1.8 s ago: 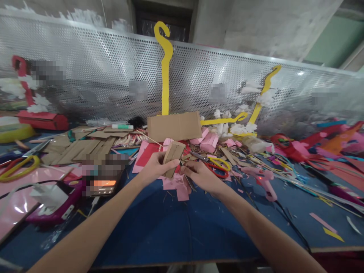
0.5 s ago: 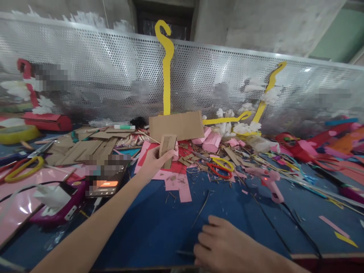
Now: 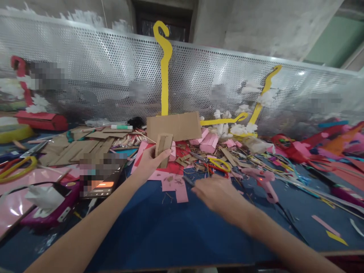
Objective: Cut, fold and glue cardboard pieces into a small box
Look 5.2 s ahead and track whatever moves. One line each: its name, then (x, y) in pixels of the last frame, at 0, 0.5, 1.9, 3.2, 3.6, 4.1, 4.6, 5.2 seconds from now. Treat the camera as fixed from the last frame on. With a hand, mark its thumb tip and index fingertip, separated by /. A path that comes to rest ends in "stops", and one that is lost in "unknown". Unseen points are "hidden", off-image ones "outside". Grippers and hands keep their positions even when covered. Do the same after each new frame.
small cardboard box: (164, 150) (159, 148) (163, 151) (185, 165) (161, 152) (169, 159) stops
dark flat scraper strip: (189, 181) (182, 164) (186, 165) hidden hidden hidden hidden hidden
left hand: (171, 150)/(170, 149) (168, 147)/(166, 146) (172, 150)/(170, 152) (189, 173)/(186, 160) (163, 147)/(161, 144) (169, 153)/(167, 150) (175, 155)/(174, 151) (173, 154)/(172, 151)
right hand: (195, 190)/(199, 194) (185, 170)/(188, 174) (190, 170)/(189, 169) (192, 166)/(190, 156) (214, 151)/(212, 147) (186, 160)/(183, 159) (203, 143)/(204, 147) (208, 154)/(206, 149)

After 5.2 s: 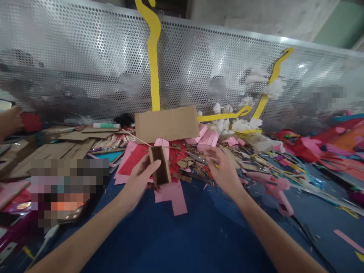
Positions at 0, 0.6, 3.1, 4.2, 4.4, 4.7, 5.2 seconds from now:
pink glue gun: (276, 188) (276, 188) (276, 188) (276, 188) (276, 189) (276, 185) (285, 182)
right hand: (207, 157)/(204, 152) (209, 163)/(206, 162) (216, 154)/(214, 149) (227, 192)/(226, 198) (283, 210)/(297, 217) (278, 198)/(292, 210) (284, 192)/(294, 203)

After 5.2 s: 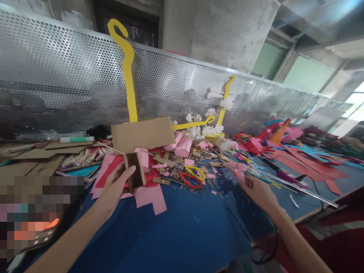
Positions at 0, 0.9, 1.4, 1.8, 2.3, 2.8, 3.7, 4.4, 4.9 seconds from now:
small cardboard box: (134, 170) (135, 172) (139, 171) (145, 174) (145, 176) (148, 176) (134, 166) (146, 173) (147, 171)
cardboard strip: hidden hidden (168, 149) (158, 173) (155, 177) (160, 173) (177, 157) (172, 157) (177, 158)
left hand: (137, 168)/(136, 163) (137, 167)/(137, 161) (141, 169)/(140, 161) (148, 173)/(146, 161) (149, 174)/(150, 163) (149, 175)/(150, 164) (135, 164)/(132, 159) (147, 178)/(140, 167) (147, 175)/(142, 164)
right hand: (238, 179)/(244, 185) (168, 166)/(166, 161) (170, 158)/(168, 156) (159, 177)/(161, 185) (157, 182)/(162, 190) (162, 176)/(166, 185) (182, 157)/(182, 163) (176, 162)/(174, 167) (177, 164)/(176, 164)

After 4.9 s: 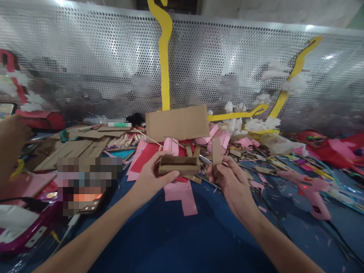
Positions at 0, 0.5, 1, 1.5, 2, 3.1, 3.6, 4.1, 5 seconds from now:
small cardboard box: (179, 165) (178, 164) (177, 165) (175, 168) (178, 175) (179, 177) (176, 172) (172, 166) (171, 165)
cardboard strip: (217, 155) (212, 155) (215, 158) (210, 161) (193, 176) (194, 177) (195, 178) (184, 197) (184, 197)
red and yellow scissors: (207, 164) (207, 164) (207, 164) (207, 164) (207, 164) (207, 164) (207, 164) (222, 175) (231, 156)
left hand: (179, 171)/(174, 156) (178, 166)/(172, 156) (175, 163)/(168, 154) (176, 167)/(170, 152) (178, 169)/(181, 158) (180, 171)/(180, 159) (177, 166)/(176, 157) (173, 160)/(169, 154) (172, 158)/(166, 151)
right hand: (217, 163)/(216, 163) (215, 161)/(215, 158) (216, 162)/(216, 164) (213, 164)/(214, 167) (196, 178)/(200, 185) (197, 179)/(198, 186) (196, 178)/(198, 178) (230, 179)/(229, 175) (232, 164)/(230, 162)

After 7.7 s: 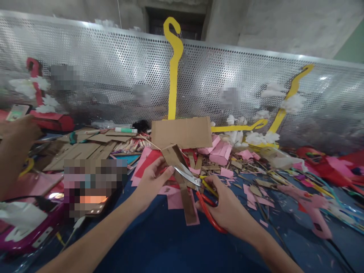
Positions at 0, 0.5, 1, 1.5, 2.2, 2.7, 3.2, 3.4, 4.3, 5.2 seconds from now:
small cardboard box: (176, 164) (172, 166) (172, 165) (169, 160) (171, 163) (172, 163) (174, 170) (174, 168) (170, 155) (168, 154)
red and yellow scissors: (201, 188) (210, 179) (212, 175) (214, 174) (209, 178) (204, 181) (206, 181) (205, 181) (203, 183) (204, 184)
left hand: (176, 166)/(174, 159) (170, 161)/(170, 157) (176, 180)/(178, 157) (172, 165)/(166, 155) (170, 164)/(170, 158) (172, 162)/(169, 154) (181, 178)/(181, 163) (181, 177)/(180, 165) (170, 160)/(172, 159) (169, 158)/(166, 152)
right hand: (196, 201)/(202, 185) (203, 188)/(212, 174) (209, 181)/(215, 172) (218, 181)/(220, 166) (214, 187)/(215, 170) (210, 192)/(209, 177) (209, 190)/(211, 180) (208, 191)/(210, 181) (205, 193)/(207, 181) (208, 192)/(211, 188)

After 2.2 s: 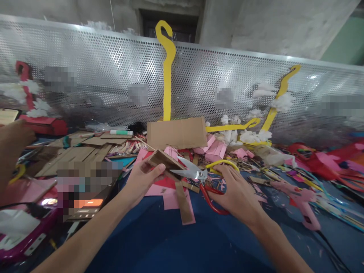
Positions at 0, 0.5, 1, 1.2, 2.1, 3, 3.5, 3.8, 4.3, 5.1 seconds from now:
small cardboard box: (166, 164) (166, 164) (169, 170) (169, 168) (164, 156) (162, 155) (160, 155) (160, 153) (161, 157) (161, 159)
red and yellow scissors: (204, 177) (199, 180) (200, 181) (199, 180) (197, 182) stops
left hand: (165, 165)/(164, 159) (166, 163)/(164, 155) (175, 179)/(175, 164) (176, 177)/(175, 166) (164, 161)/(167, 160) (163, 159)/(160, 153) (162, 159)/(161, 156) (158, 156)/(160, 153) (160, 157)/(161, 155) (165, 166)/(164, 156)
right hand: (209, 186)/(210, 170) (205, 191)/(204, 176) (204, 189)/(206, 179) (203, 190)/(204, 181) (200, 192)/(201, 181) (204, 191)/(206, 187) (197, 192)/(206, 189) (195, 194)/(203, 182) (195, 193)/(202, 182) (196, 192)/(206, 189)

